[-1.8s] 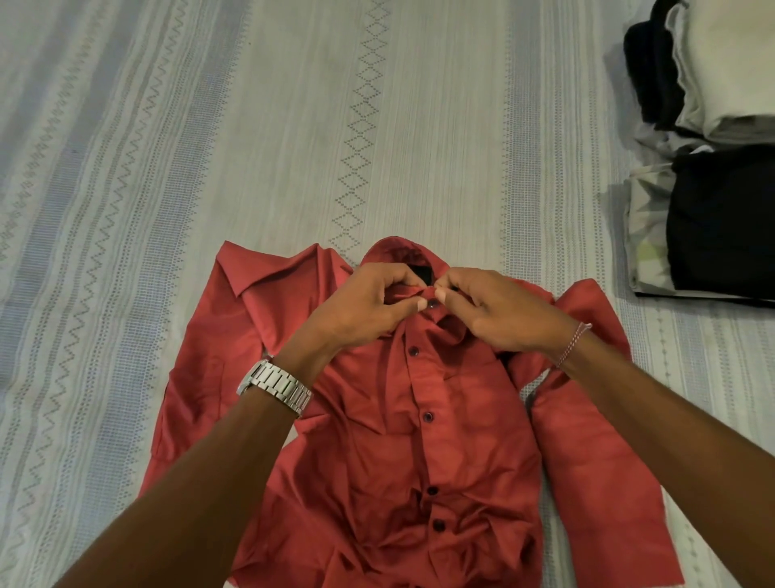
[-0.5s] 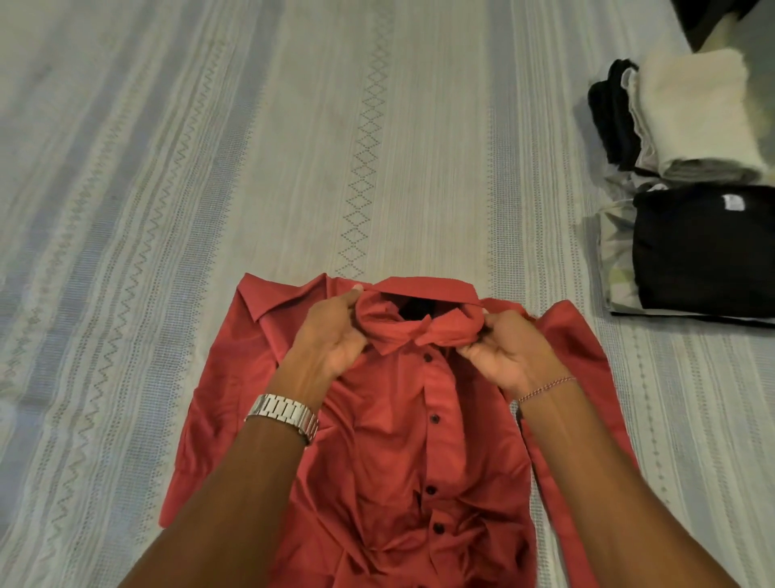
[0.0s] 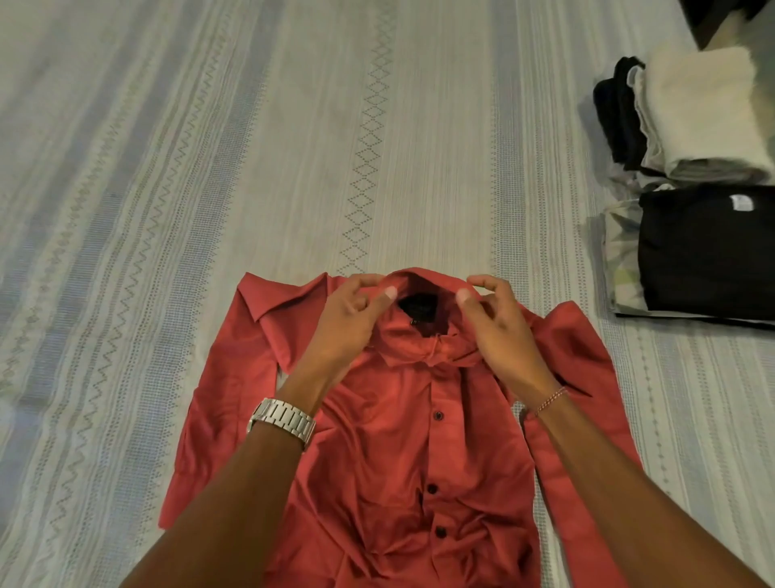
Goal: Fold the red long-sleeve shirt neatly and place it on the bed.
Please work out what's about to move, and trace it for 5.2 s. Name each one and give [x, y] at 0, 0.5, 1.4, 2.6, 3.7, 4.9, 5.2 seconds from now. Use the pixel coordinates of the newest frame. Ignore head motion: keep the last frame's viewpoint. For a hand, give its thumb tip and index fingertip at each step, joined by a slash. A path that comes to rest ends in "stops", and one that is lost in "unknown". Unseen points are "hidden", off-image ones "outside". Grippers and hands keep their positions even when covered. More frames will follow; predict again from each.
left hand: [396, 286]/[391, 287] [389, 283]/[403, 300] [360, 289]/[353, 278] [366, 313]/[355, 283] unknown
right hand: [464, 290]/[462, 286] [472, 285]/[448, 299] [464, 306]/[462, 305] [478, 319]/[493, 310] unknown

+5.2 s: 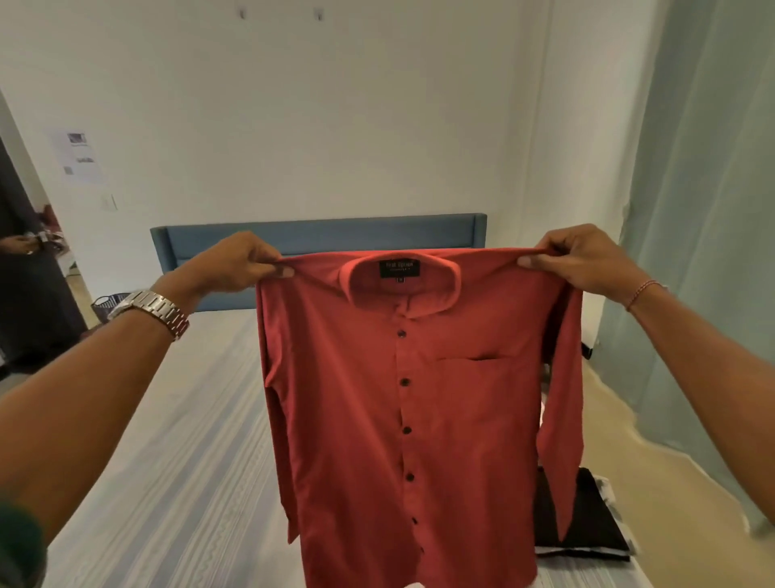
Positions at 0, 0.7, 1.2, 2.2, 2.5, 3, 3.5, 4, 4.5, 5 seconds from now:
red long-sleeve shirt: [412, 424] [414, 462] [434, 463] [400, 446] [397, 440] [381, 496] outside outside outside outside
left hand: [302, 268]/[266, 282] [365, 289]/[366, 302] [395, 336]/[405, 332] [246, 304]/[265, 299] [229, 326]/[238, 324] [204, 335]/[202, 346] [138, 437]/[140, 413] [295, 485]/[294, 480] [322, 499]/[320, 498] [320, 506]/[317, 493]
right hand: [519, 260]/[530, 267] [419, 279]/[423, 299] [430, 295]/[416, 309] [470, 285]/[507, 289] [476, 293]/[493, 316] [514, 337]/[554, 355] [583, 398]/[687, 425] [449, 473]/[491, 484] [434, 500]/[460, 513] [447, 501]/[457, 495]

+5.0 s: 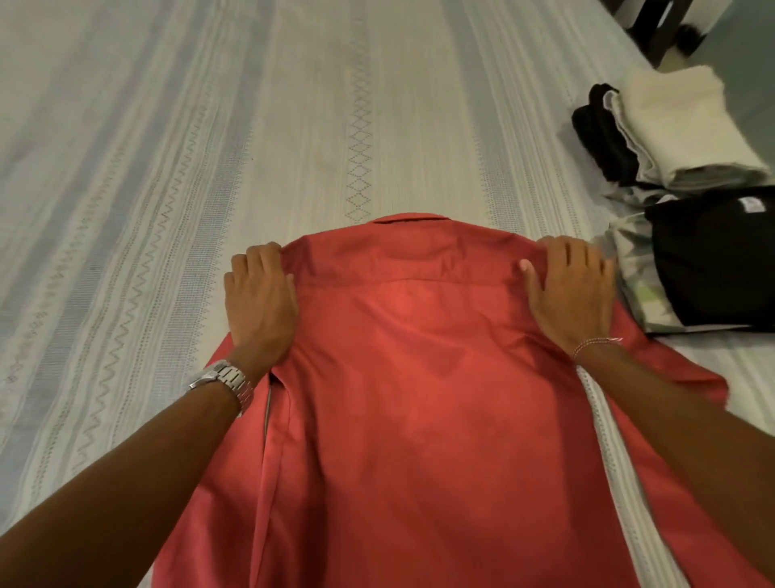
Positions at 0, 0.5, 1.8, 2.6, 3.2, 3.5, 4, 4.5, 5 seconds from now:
red long-sleeve shirt: [442, 449] [433, 471] [458, 527] [457, 528] [462, 538] [462, 538] [424, 491] [399, 445] [427, 434]
left hand: [285, 280]/[274, 259] [291, 560]/[253, 553] outside outside outside outside [233, 472]/[224, 493] [108, 343]/[105, 362] [256, 428]/[239, 435]
right hand: [529, 260]/[548, 249] [600, 534]/[617, 521] outside outside outside outside/[361, 578] [317, 319]/[329, 344] [267, 261]/[274, 276] [242, 375]/[261, 365]

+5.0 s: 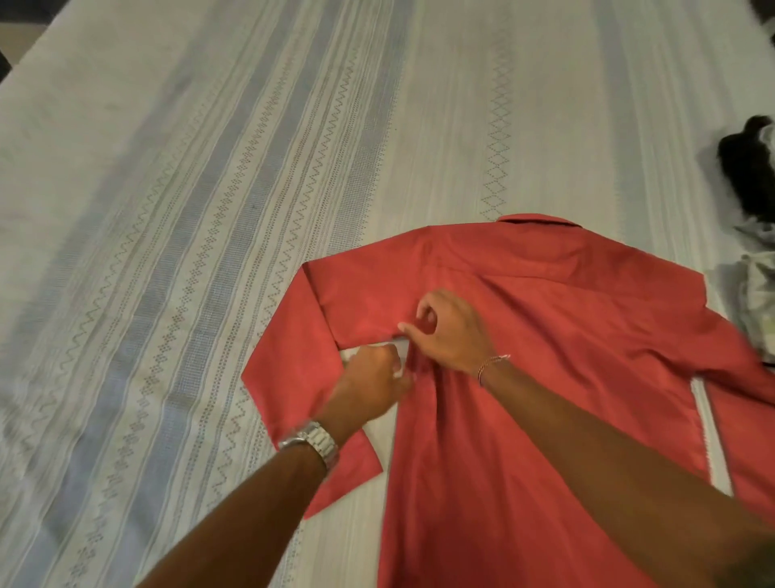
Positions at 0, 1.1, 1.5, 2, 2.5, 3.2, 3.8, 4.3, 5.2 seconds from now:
red long-sleeve shirt: [551, 406] [552, 425] [548, 421] [543, 434] [549, 469] [553, 495] [546, 485] [579, 509] [592, 468]
left hand: [409, 371]/[391, 374] [414, 399]/[394, 394] [396, 398]/[388, 407] [386, 449]/[384, 461] [385, 520]/[375, 539] outside [389, 441]/[380, 444] [480, 387]/[473, 395] [529, 432]/[517, 386]
right hand: [404, 325]/[422, 320] [404, 356]/[417, 369] [398, 343]/[402, 355] [381, 384]/[403, 406] [410, 466]/[417, 484] outside outside outside [513, 572]/[514, 568]

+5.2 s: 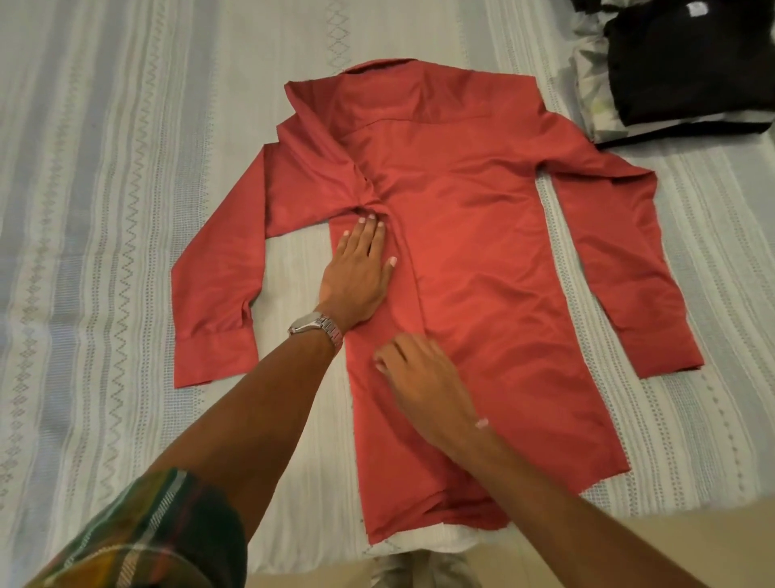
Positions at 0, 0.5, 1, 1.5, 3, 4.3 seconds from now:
red long-sleeve shirt: [460, 279] [461, 275] [462, 288] [453, 249] [445, 221] [471, 285]
left hand: [392, 258]/[378, 224] [403, 249]/[394, 206] [338, 238]/[322, 227] [280, 195]/[272, 199] [331, 77]/[318, 91] [393, 310]/[385, 269]
right hand: [380, 362]/[382, 360] [342, 504]/[346, 413] [369, 319]/[373, 301] [322, 180]/[321, 187] [466, 144]/[487, 135] [409, 339]/[408, 325]

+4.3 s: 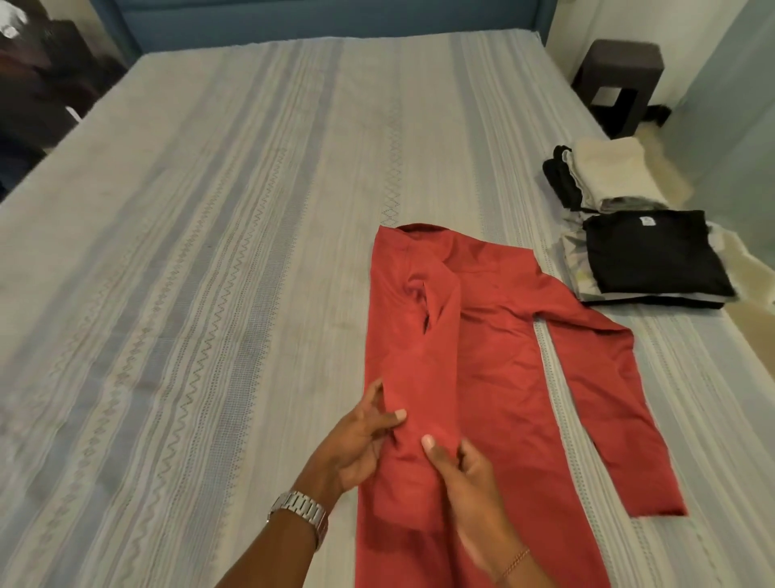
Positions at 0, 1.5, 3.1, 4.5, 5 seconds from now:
red long-sleeve shirt: [472, 406] [469, 389] [467, 383] [471, 419] [473, 419]
left hand: [409, 418]/[406, 383] [410, 337]/[409, 311] [396, 354]/[394, 358] [382, 502]/[375, 514] [384, 533]/[386, 548]
right hand: [420, 445]/[420, 433] [506, 412]/[536, 393] [367, 471]/[398, 451] [442, 490]/[452, 527] outside

